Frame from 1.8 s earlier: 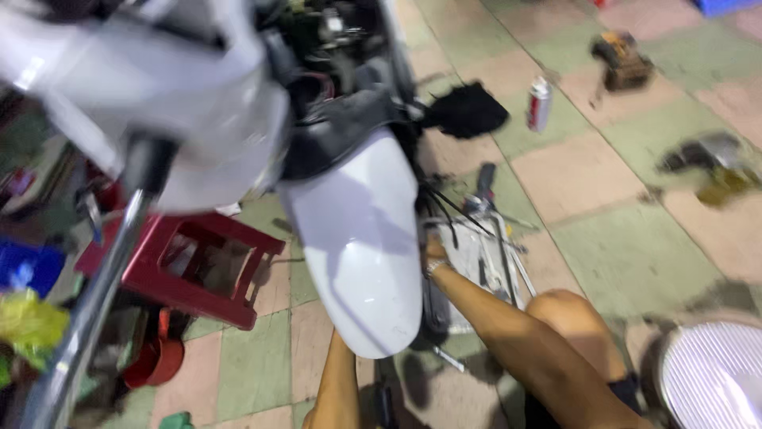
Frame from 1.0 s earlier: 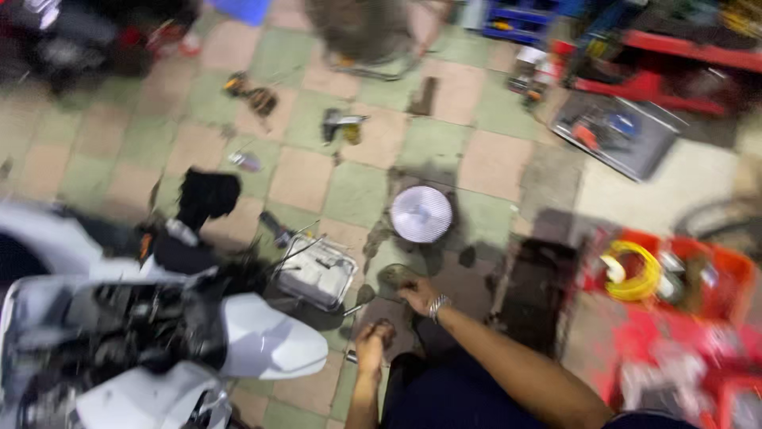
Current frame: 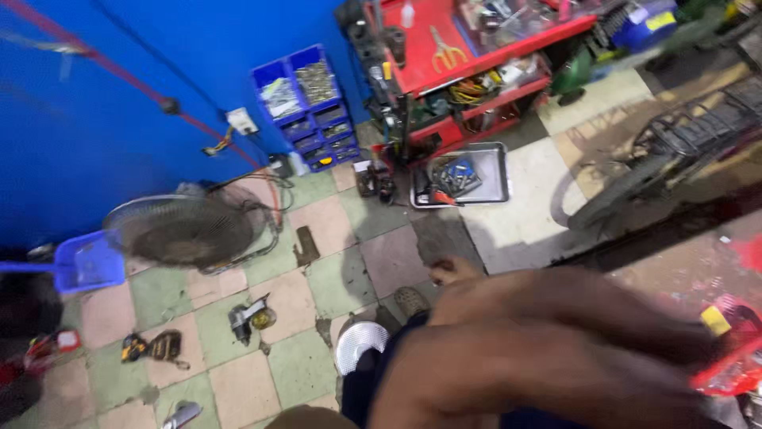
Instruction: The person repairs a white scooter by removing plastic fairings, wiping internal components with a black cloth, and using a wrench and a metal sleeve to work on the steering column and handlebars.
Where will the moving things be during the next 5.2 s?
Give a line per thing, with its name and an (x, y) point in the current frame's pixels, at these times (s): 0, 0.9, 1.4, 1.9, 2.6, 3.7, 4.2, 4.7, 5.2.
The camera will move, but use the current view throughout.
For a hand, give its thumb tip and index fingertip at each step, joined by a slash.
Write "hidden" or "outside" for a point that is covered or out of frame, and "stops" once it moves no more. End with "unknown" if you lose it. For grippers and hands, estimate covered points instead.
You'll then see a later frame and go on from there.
large adjustable wrench: hidden outside outside outside outside (134, 357) outside outside outside
left hand: (525, 372)/(577, 295) outside outside outside (585, 61)/(581, 47) (197, 408)/(201, 410) outside outside outside
right hand: (442, 289)/(440, 284) (542, 123)/(535, 128) unknown

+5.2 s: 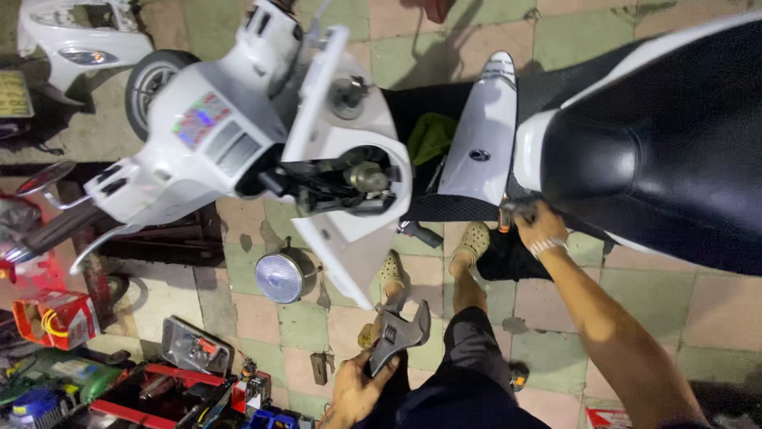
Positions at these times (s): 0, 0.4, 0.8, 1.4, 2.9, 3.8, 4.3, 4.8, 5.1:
large adjustable wrench: (379, 355) (352, 372) (341, 379) (350, 374) (504, 347) (520, 337) (523, 355) (522, 359) (515, 359)
cylindrical metal sleeve: (522, 210) (405, 238) (318, 236) (367, 239) (501, 266) (513, 273) (519, 288) (539, 278) (534, 287)
left hand: (394, 363)/(384, 356) (371, 376)/(365, 368) (357, 382)/(349, 377) (366, 378)/(360, 369) (454, 218)/(448, 212) (446, 186)/(439, 178) (446, 189)/(442, 176) (380, 222)/(380, 209) (372, 197)/(388, 185)
right hand: (516, 214)/(535, 204) (449, 230)/(467, 210) (363, 211)/(387, 179) (417, 221)/(447, 191) (514, 276)/(502, 279) (528, 283)/(520, 291) (535, 301)/(526, 307) (551, 284)/(536, 287) (548, 287)/(533, 289)

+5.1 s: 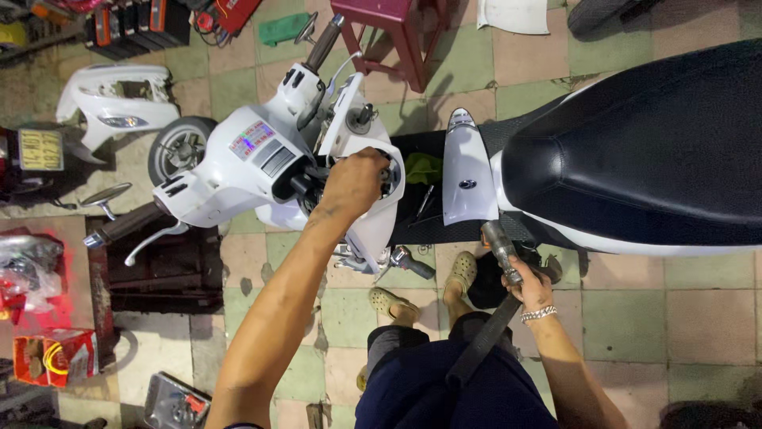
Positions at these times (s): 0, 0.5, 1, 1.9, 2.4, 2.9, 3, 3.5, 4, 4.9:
large adjustable wrench: (497, 324) (497, 319) (542, 291) (531, 312) (528, 312) (541, 294) (549, 265) (594, 172) (593, 181) (593, 181)
cylindrical metal sleeve: (501, 251) (494, 247) (485, 216) (474, 248) (470, 245) (509, 204) (548, 173) (683, 152) (438, 149) (378, 176)
left hand: (375, 173)/(386, 165) (386, 182)/(377, 168) (387, 167)/(379, 162) (375, 189)/(388, 168) (381, 177)/(376, 163) (487, 275)/(484, 270) (543, 288)/(539, 290) (597, 202)/(572, 208) (469, 226)/(468, 224) (449, 250)/(449, 245)
right hand: (514, 257)/(505, 264) (505, 251)/(502, 263) (492, 222)/(499, 235) (479, 254)/(487, 261) (474, 255)/(483, 256) (528, 211)/(522, 218) (569, 185)/(560, 192) (692, 158)/(698, 166) (453, 166)/(448, 131) (416, 172)/(384, 178)

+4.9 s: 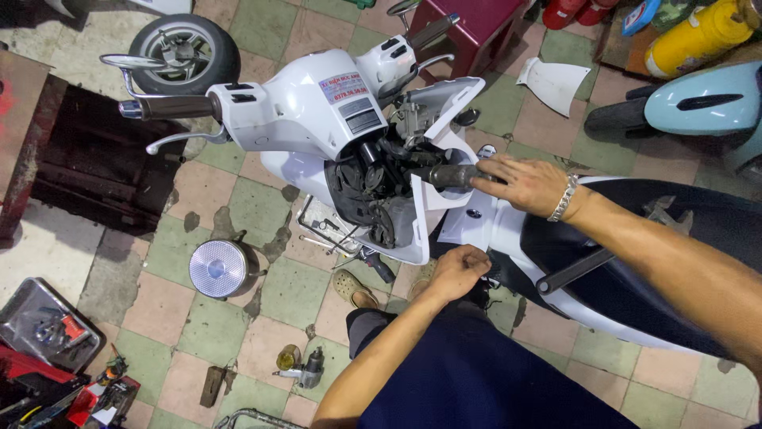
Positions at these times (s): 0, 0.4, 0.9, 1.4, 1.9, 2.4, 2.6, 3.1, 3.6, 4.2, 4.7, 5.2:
right hand: (504, 187)/(475, 180) (483, 193)/(483, 168) (480, 188)/(491, 184) (473, 171)/(491, 190) (477, 170)/(493, 172) (492, 198)/(486, 164) (479, 175)/(496, 148) (483, 198)/(489, 157) (485, 194)/(469, 171) (475, 185)/(485, 152) (485, 190)/(474, 165) (474, 171)/(497, 145)

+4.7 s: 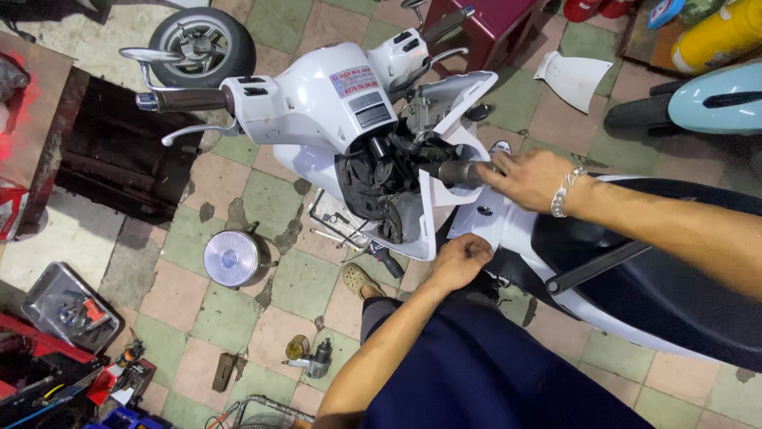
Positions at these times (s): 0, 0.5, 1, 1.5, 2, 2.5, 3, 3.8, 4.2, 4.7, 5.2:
right hand: (494, 189)/(483, 163) (482, 169)/(507, 143) (484, 185)/(496, 156) (484, 191)/(471, 167) (482, 170)/(492, 145) (490, 186)/(495, 154) (492, 188)/(469, 162) (491, 187)/(481, 163) (488, 185)/(479, 165) (484, 178)/(500, 149) (494, 192)/(462, 165)

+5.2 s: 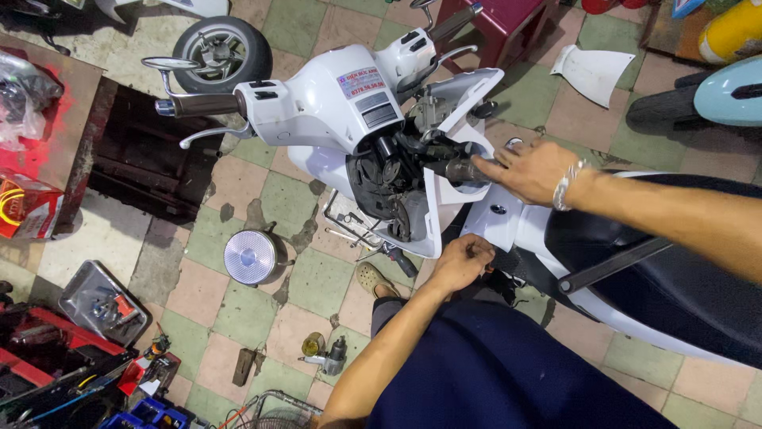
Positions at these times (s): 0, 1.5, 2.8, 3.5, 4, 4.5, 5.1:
cylindrical metal sleeve: (476, 169) (357, 158) hidden hidden hidden hidden hidden
left hand: (491, 257)/(488, 253) (152, 188)/(172, 171) (309, 123)/(317, 119) (372, 153)/(385, 153) (380, 153)/(385, 154) (371, 156)/(377, 156) (375, 154)/(378, 158)
right hand: (502, 187)/(468, 161) (198, 192)/(196, 186) unknown

